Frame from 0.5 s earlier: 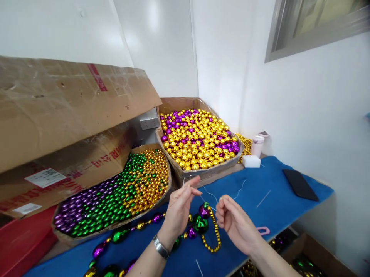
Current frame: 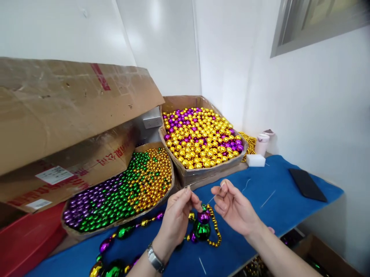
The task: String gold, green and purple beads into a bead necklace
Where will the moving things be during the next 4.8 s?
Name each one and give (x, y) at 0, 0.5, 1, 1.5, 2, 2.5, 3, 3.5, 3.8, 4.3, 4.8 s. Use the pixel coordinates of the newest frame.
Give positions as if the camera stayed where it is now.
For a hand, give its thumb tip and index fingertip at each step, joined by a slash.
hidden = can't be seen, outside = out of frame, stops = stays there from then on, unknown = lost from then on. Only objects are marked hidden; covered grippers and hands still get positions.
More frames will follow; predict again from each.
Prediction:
gold, green and purple bead necklace: (195, 231) (180, 237) (175, 228) (170, 209) (179, 220) (184, 222) (182, 220) (180, 228) (178, 229) stops
left hand: (191, 189)/(198, 203) (181, 194)/(185, 212) (183, 168)/(190, 181) (142, 121)/(151, 142) (171, 163)/(172, 181) (193, 169)/(198, 185) (189, 163)/(193, 174) (188, 173)/(194, 186) (189, 179)/(195, 193) (196, 195)/(197, 204) (196, 197)/(195, 203)
right hand: (225, 183)/(225, 192) (214, 190)/(214, 200) (202, 185)/(205, 191) (179, 141)/(192, 147) (193, 179)/(200, 181) (202, 188)/(208, 192) (205, 195)/(203, 184) (197, 206)/(197, 210) (206, 199)/(203, 201) (201, 197)/(198, 195) (202, 204)/(197, 197)

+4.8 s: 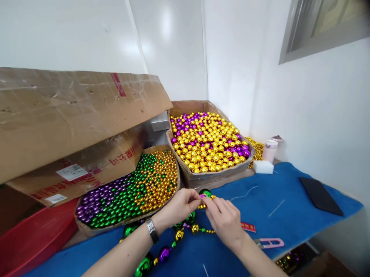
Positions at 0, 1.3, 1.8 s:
gold, green and purple bead necklace: (182, 229) (168, 244) (163, 247)
left hand: (203, 200)/(202, 206) (194, 215)/(193, 209) (194, 218)/(195, 210)
right hand: (208, 207)/(203, 200) (210, 211)/(209, 217) (200, 213)/(200, 218)

